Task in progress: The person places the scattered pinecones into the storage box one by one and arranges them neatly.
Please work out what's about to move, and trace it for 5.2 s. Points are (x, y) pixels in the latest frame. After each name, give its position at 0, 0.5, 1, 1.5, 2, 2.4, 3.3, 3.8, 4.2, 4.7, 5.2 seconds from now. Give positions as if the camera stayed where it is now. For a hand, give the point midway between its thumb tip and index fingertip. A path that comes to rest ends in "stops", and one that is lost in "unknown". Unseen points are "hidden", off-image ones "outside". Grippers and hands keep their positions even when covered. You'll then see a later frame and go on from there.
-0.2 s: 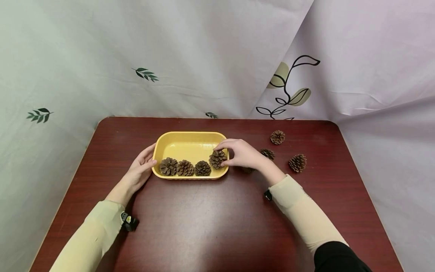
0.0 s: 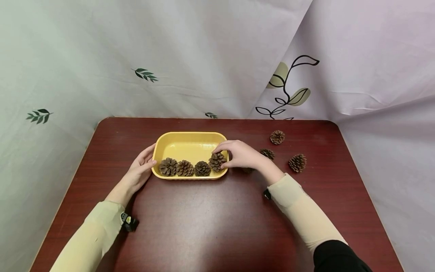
right hand: (214, 161) (213, 165) (213, 165) (212, 165) (213, 166) (213, 164) (230, 148) (253, 136) (268, 132) (276, 131) (278, 133)

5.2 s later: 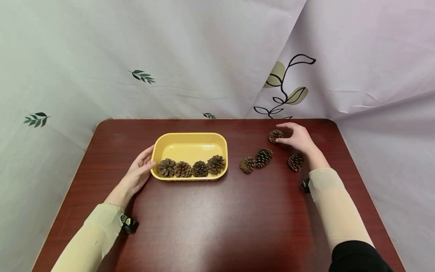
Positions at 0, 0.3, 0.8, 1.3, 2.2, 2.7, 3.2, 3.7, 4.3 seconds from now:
small round brown pinecone: (275, 137) (275, 137) (275, 135) (269, 132) (236, 130) (213, 135) (196, 140) (181, 145) (172, 150)
right hand: (276, 133) (275, 134) (275, 134) (268, 130) (233, 128) (209, 132) (190, 138) (175, 145) (165, 149)

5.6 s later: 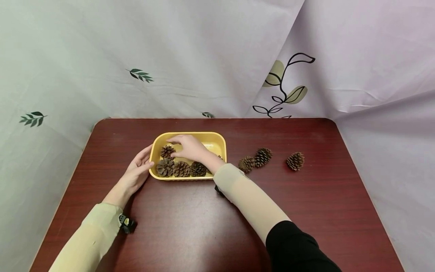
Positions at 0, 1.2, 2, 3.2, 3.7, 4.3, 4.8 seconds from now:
brown pinecone: (247, 164) (247, 164) (247, 164) (246, 163) (245, 160) (241, 148) (224, 141)
right hand: (163, 148) (207, 142) (237, 152) (245, 164) (243, 161) (239, 147) (221, 140)

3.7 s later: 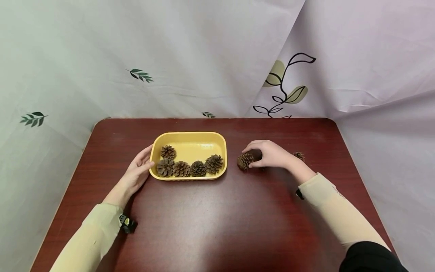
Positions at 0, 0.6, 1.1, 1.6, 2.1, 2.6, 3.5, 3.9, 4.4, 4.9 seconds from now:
brown pinecone: (245, 160) (242, 148) (225, 141) (207, 143) (194, 147) (187, 150) (181, 151) stops
right hand: (244, 161) (239, 147) (221, 140) (203, 142) (188, 146) (179, 151) (172, 154) (172, 154) (177, 151) (194, 148)

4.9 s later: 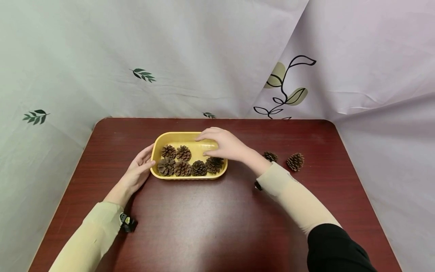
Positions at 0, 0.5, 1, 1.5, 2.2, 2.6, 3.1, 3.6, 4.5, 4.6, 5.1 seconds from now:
dark oval pinecone: (270, 158) (270, 158) (270, 158) (270, 158) (267, 161) (266, 160) (267, 160) (265, 154) (248, 145) (246, 144) (230, 140)
right hand: (195, 148) (224, 151) (247, 156) (260, 161) (263, 162) (262, 161) (262, 160) (259, 154) (243, 144) (240, 143) (224, 139)

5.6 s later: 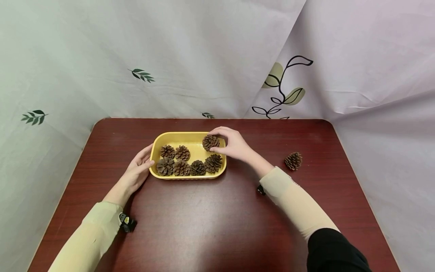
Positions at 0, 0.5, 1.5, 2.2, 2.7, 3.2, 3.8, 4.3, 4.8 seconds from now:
dark oval pinecone: (211, 142) (200, 144) (197, 150) stops
right hand: (205, 142) (193, 145) (188, 150) (188, 152) (189, 151) (193, 147) (214, 143) (238, 144) (260, 146)

